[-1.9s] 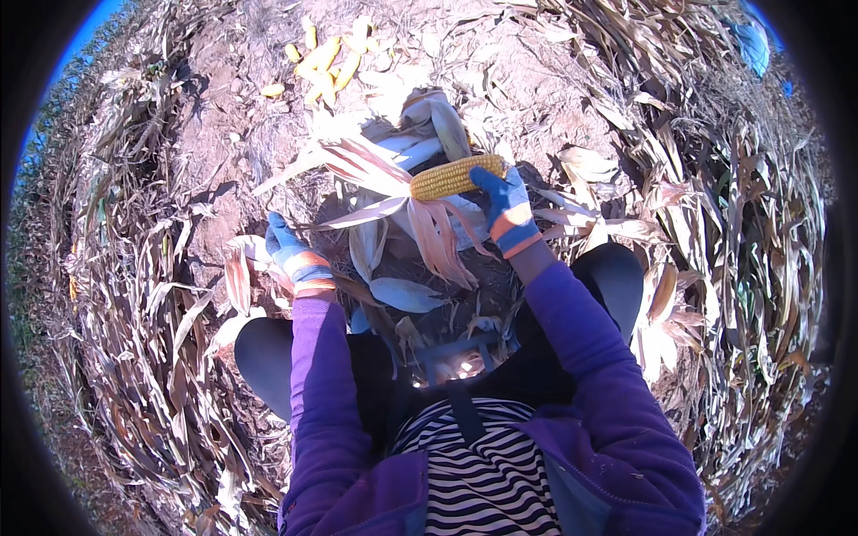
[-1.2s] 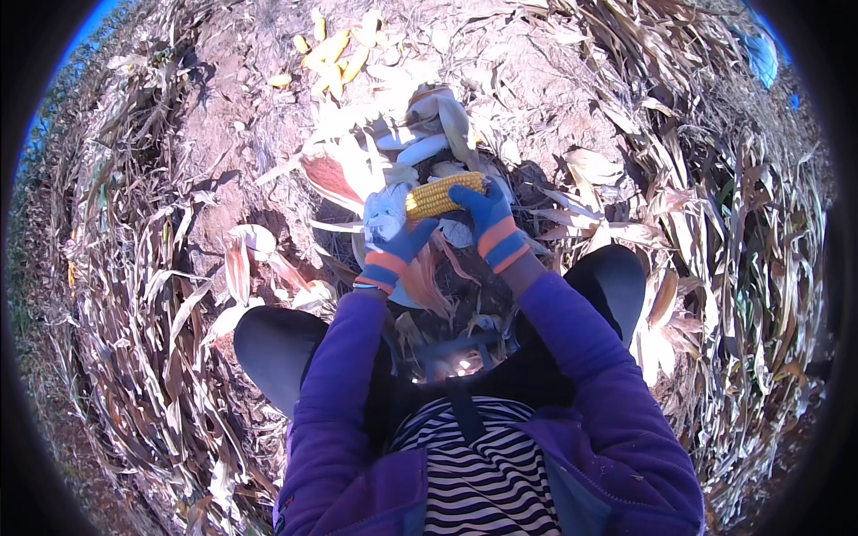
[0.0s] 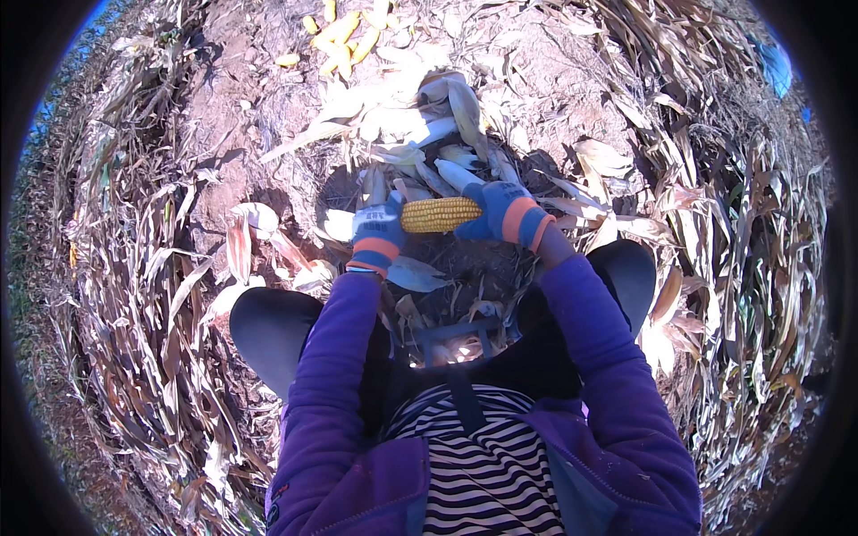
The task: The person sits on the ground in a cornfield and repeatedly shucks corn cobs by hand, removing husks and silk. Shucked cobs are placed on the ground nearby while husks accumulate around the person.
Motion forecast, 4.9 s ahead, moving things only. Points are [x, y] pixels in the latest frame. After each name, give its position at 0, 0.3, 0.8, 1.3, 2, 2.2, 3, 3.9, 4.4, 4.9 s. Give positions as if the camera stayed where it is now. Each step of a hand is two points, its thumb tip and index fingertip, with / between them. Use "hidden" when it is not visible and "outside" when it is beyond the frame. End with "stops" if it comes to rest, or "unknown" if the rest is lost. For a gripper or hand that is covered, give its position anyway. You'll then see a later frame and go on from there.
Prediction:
yellow corn cob: [442, 214] [432, 214] [431, 203] [436, 240] [333, 35] [333, 35] hidden hidden hidden hidden
ear of corn with pale husk: hidden hidden hidden [413, 202] [413, 202] [413, 202] [413, 202] [409, 189] [392, 214] [380, 195]
pinkish corn husk bunch: [354, 221] [358, 221] [283, 219] [172, 271] [230, 306] stops
left hand: [401, 213]/[398, 198] [392, 208]/[383, 193] [326, 173]/[315, 168] [218, 233]/[197, 215] [313, 218]/[308, 197] [311, 223]/[307, 202] [333, 226]/[335, 200] [343, 205]/[343, 176] [350, 194]/[347, 177] [375, 157]/[373, 170]
right hand: [462, 232]/[469, 201] [442, 238]/[458, 214] [444, 205]/[441, 217] [436, 235]/[438, 250] [377, 156]/[375, 154] [402, 241]/[401, 243] [439, 260]/[443, 258] [420, 227]/[436, 205] [410, 241]/[403, 240] [408, 242]/[422, 203]

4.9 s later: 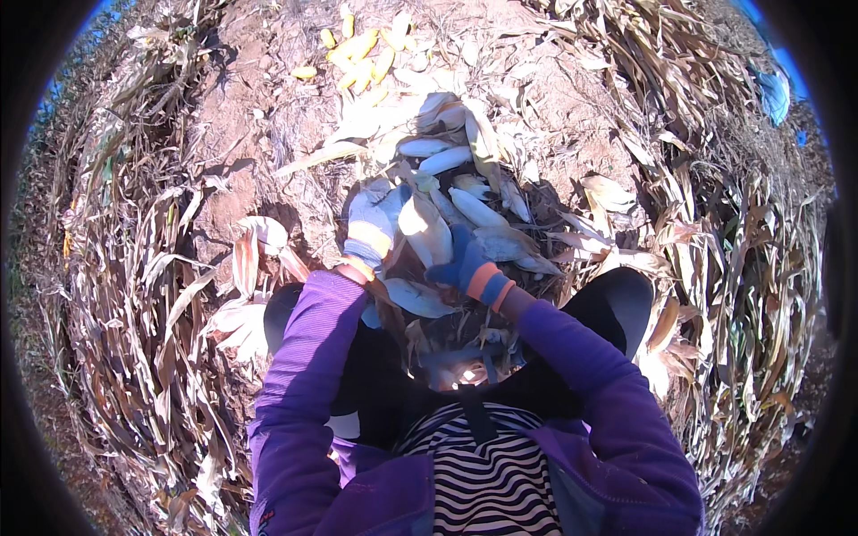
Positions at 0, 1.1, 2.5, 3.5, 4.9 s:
ear of corn with pale husk: [425, 228] [460, 249] [403, 205] [419, 199] [471, 211]
left hand: [410, 186]/[405, 198] [440, 207]/[436, 206] [328, 182]/[337, 177] [350, 168]/[361, 172] [396, 187]/[420, 183]
right hand: [430, 271]/[444, 233] [443, 218]/[460, 212] [482, 201]/[484, 192] [454, 220]/[451, 199] [443, 219]/[454, 202]

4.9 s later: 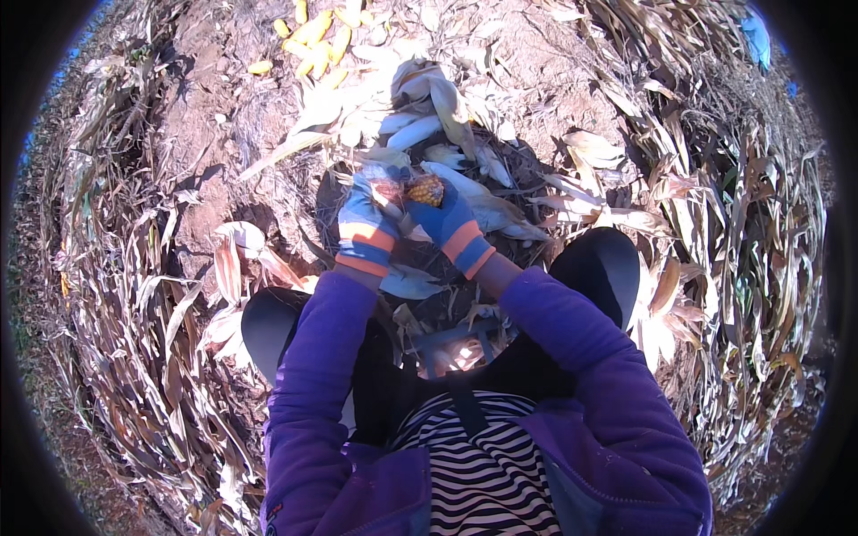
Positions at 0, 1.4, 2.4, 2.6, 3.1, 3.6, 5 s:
ear of corn with pale husk: [424, 194] [425, 198] [421, 203] [420, 195] [409, 202] [397, 221] [428, 234]
pale corn husk bunch: hidden hidden hidden [373, 217] [348, 206] [322, 203] [342, 173]
left hand: [351, 175]/[376, 166] [410, 187]/[413, 181] [377, 181]/[366, 181] [339, 170]/[341, 183] [315, 174]/[316, 185] [265, 179]/[286, 179] [384, 210]/[396, 195]
right hand: [404, 201]/[416, 181] [413, 207]/[420, 184] [412, 203]/[423, 178] [424, 192]/[430, 173] [425, 213]/[427, 182] [426, 251]/[429, 210] [435, 251]/[434, 237]

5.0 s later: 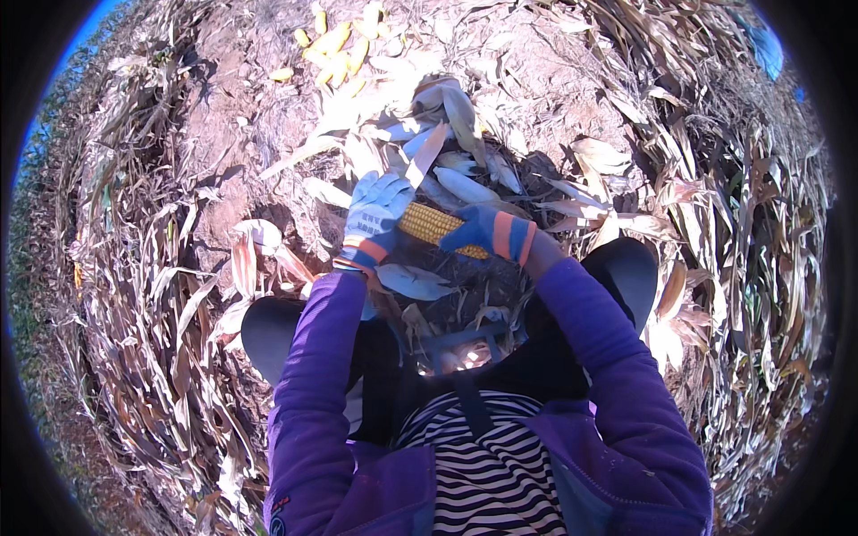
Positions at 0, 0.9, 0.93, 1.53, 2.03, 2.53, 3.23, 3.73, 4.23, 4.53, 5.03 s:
ear of corn with pale husk: [440, 229] [441, 223] [446, 222] [445, 254] [363, 51] hidden hidden hidden hidden hidden hidden
pale corn husk bunch: [362, 174] [309, 222] [296, 228] [259, 242] [257, 245] stops
white corn husk bunch: hidden hidden hidden hidden hidden hidden hidden hidden [397, 190] [384, 189] [365, 173]
left hand: [400, 207]/[412, 193] [360, 201]/[350, 197] [355, 199]/[344, 196] [265, 247]/[252, 225] [298, 194]/[288, 179] [302, 195]/[297, 176] [316, 193]/[313, 166] [317, 194]/[315, 168] [320, 186]/[316, 167] [327, 193]/[325, 180] [352, 191]/[362, 177]
right hand: [446, 244]/[446, 233] [439, 233]/[439, 232] [443, 229]/[443, 230] [432, 255]/[441, 262] [391, 75]/[390, 80] [407, 222]/[410, 218] [400, 208]/[403, 196] [401, 211]/[405, 200] [397, 209]/[403, 215] [410, 212]/[404, 212] [416, 218]/[400, 209]

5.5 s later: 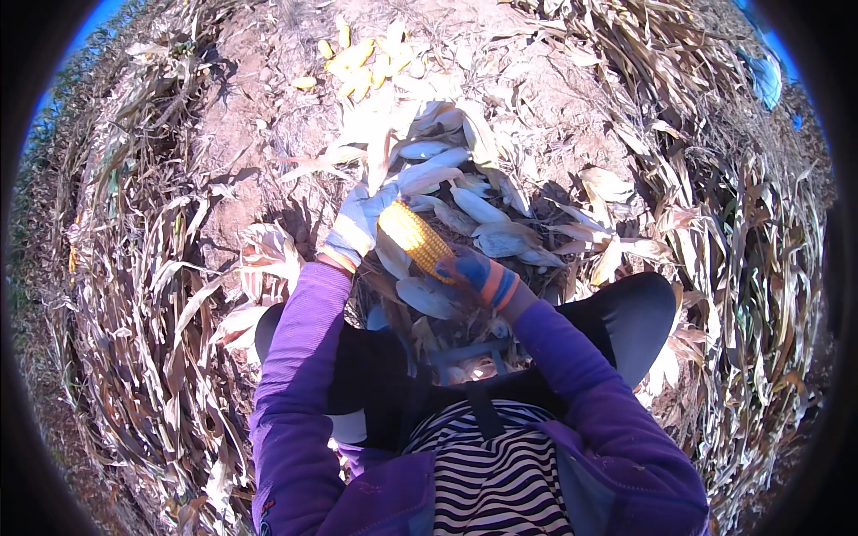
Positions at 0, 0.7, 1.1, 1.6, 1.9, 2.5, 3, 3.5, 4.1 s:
partly husked yellow corn cob: [417, 241] [391, 221] [390, 229] [381, 247] [416, 291] [330, 78] hidden hidden hidden
white corn husk bunch: [389, 167] [331, 163] [341, 157] [274, 176] [219, 225] [194, 269] [198, 233] hidden hidden
left hand: [395, 190]/[397, 188] [345, 172]/[343, 171] [357, 177]/[354, 174] [281, 173]/[293, 187] [220, 214]/[229, 204] [201, 235]/[204, 230] [218, 226]/[210, 215] [207, 199]/[225, 181] [256, 180]/[264, 168]
right hand: [437, 261]/[421, 251] [441, 264]/[452, 233] [403, 261]/[414, 216] [386, 283]/[388, 260] [411, 297]/[410, 295] [368, 151]/[366, 156] [420, 276]/[422, 277] [393, 258]/[403, 242] [380, 258]/[397, 241]

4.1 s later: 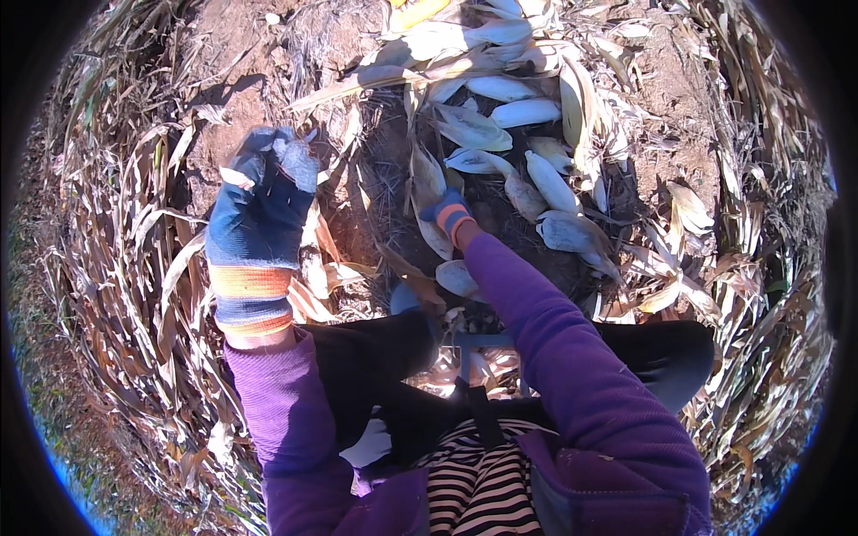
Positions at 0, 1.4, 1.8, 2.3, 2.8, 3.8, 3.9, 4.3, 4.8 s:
ear of corn with tan husk: [430, 198] [573, 281] [582, 275] [552, 249] [450, 203] [537, 215] [539, 215] [539, 212] [558, 221]
left hand: [246, 166]/[261, 136] [564, 206]/[573, 183] [562, 213]/[577, 185] [513, 146]/[520, 141] [319, 114]/[344, 99] [510, 143]/[503, 134] [509, 144]/[505, 133] [499, 148]/[494, 137] [494, 150]/[514, 130]
right hand: [417, 214]/[441, 191] [564, 207]/[577, 172] [586, 199]/[595, 185] [611, 205]/[611, 177] [625, 248]/[617, 238] [542, 249]/[559, 209] [541, 247]/[561, 209] [536, 243]/[561, 206] [551, 223]/[560, 203]

